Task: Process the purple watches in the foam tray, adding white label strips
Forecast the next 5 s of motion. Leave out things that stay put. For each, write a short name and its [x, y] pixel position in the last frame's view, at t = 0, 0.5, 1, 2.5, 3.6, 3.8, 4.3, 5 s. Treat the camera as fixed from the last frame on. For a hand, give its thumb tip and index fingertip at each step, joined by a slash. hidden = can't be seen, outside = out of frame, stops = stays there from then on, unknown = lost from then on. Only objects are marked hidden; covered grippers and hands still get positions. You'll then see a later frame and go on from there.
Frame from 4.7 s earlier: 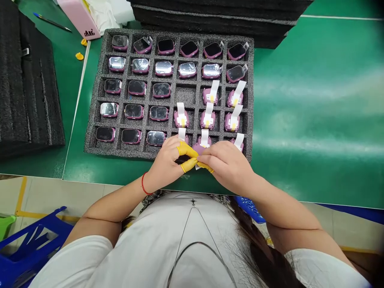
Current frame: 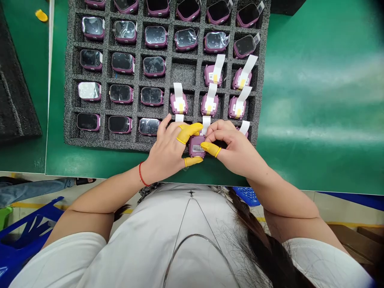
purple smartwatch: [197, 146] [197, 147] [198, 146] [182, 74] stops
purple smartwatch: [185, 39] [185, 39] [185, 39] [185, 39] [196, 141] [196, 144] [198, 146] [203, 149]
left hand: [203, 155]/[201, 128] [203, 155]/[201, 129] [203, 156]/[200, 128] [181, 56]/[184, 49] [201, 147]/[201, 133] [199, 145]/[200, 137] [195, 146]/[202, 143] [199, 148]/[201, 147]
right hand: [205, 145]/[207, 151] [205, 145]/[206, 151] [206, 141]/[207, 147] [225, 113]/[221, 119] [202, 138]/[206, 139] [204, 143]/[201, 148] [200, 154]/[198, 151] [204, 151]/[201, 150]

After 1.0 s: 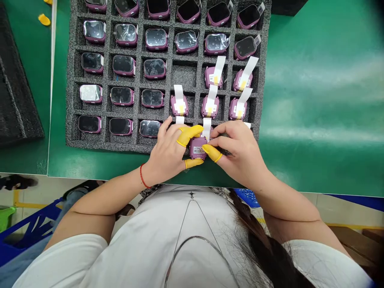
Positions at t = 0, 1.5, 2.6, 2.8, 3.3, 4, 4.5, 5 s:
purple smartwatch: [198, 148] [183, 75] stops
purple smartwatch: [186, 42] [186, 42] [197, 143] [196, 145] [198, 148] [203, 151] [203, 151] [202, 155]
left hand: [204, 157]/[201, 130] [181, 58]/[184, 51] [201, 148]/[201, 135] [200, 147]/[201, 139] [195, 148]/[202, 145] [199, 150]/[201, 149] [198, 150]/[201, 150] [203, 165]/[202, 156]
right hand: [207, 143]/[207, 149] [225, 115]/[221, 121] [202, 140]/[206, 141] [205, 145]/[201, 151] [200, 156]/[199, 153] [205, 153]/[201, 152] [207, 150]/[203, 153] [229, 142]/[235, 145]

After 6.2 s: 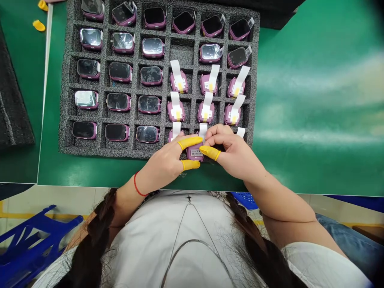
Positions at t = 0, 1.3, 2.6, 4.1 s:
purple smartwatch: [195, 150] [194, 151] [169, 52] hidden
purple smartwatch: [211, 53] [211, 53] [211, 53] [202, 51]
left hand: [193, 162]/[199, 165] [192, 162]/[199, 166] [171, 53]/[174, 43] [207, 52]/[206, 45]
right hand: [202, 149]/[204, 155] [201, 149]/[203, 154] [227, 118]/[220, 126] unknown

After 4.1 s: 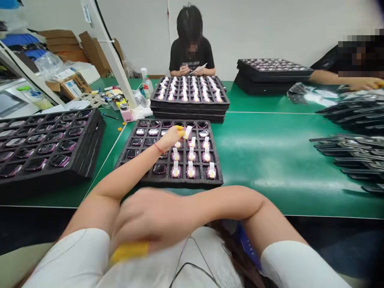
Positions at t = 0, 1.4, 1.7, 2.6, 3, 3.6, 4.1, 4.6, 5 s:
purple smartwatch: [185, 134] [187, 173] stops
left hand: [187, 134]/[187, 132] [186, 175]/[186, 174] [186, 176]/[188, 174] [188, 180]/[187, 183] [191, 183]/[185, 168] stops
right hand: [140, 227]/[135, 223] [189, 176]/[188, 177] [189, 174]/[187, 175] [193, 165]/[198, 169] [190, 172]/[192, 176] stops

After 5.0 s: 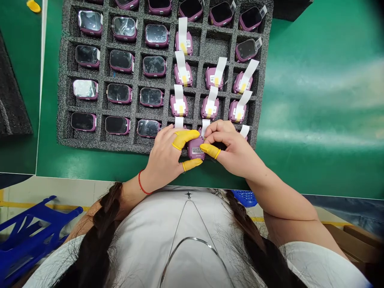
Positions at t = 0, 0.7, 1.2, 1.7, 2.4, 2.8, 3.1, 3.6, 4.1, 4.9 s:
purple smartwatch: [196, 149] [196, 149] [202, 143] [222, 37] [217, 43] [215, 46] stops
purple smartwatch: [247, 49] [247, 49] [247, 49] [247, 49] [234, 63] [198, 146] [197, 147] [201, 146] [202, 147] [199, 149]
left hand: [204, 161]/[198, 136] [190, 162]/[198, 136] [203, 138]/[210, 123] [238, 27]/[232, 11] [238, 68]/[246, 47] [200, 149]/[199, 135] [198, 147]/[198, 139] [198, 148]/[199, 147] [197, 148]/[200, 147] [200, 162]/[199, 160]
right hand: [203, 146]/[205, 152] [191, 144]/[199, 140] [235, 117]/[228, 123] [246, 108]/[235, 114] [249, 107]/[235, 109] [203, 143]/[206, 146] [204, 147]/[203, 152] [203, 154]/[200, 155] [206, 151]/[200, 153] [216, 143]/[221, 147]

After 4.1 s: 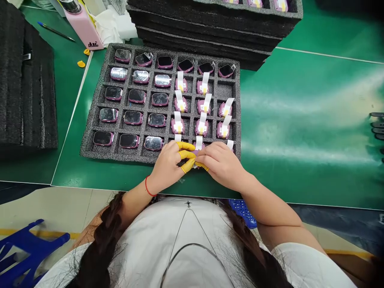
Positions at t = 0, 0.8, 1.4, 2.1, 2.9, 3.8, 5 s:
purple smartwatch: [197, 157] [194, 159] [194, 160] [194, 160] [195, 159] [222, 85] [226, 90]
purple smartwatch: [226, 70] [226, 70] [226, 70] [226, 70] [226, 70] [226, 70] [191, 156]
left hand: [193, 158]/[195, 157] [195, 169]/[195, 168] [196, 166]/[194, 148] [197, 166]/[195, 149] [188, 169]/[196, 147] [236, 75]/[232, 68] [195, 153]/[200, 151]
right hand: [199, 159]/[195, 162] [206, 152]/[211, 156] [197, 156]/[200, 161] [198, 156]/[200, 161] [190, 155]/[198, 153] [255, 113]/[244, 116] [196, 160]/[199, 155]

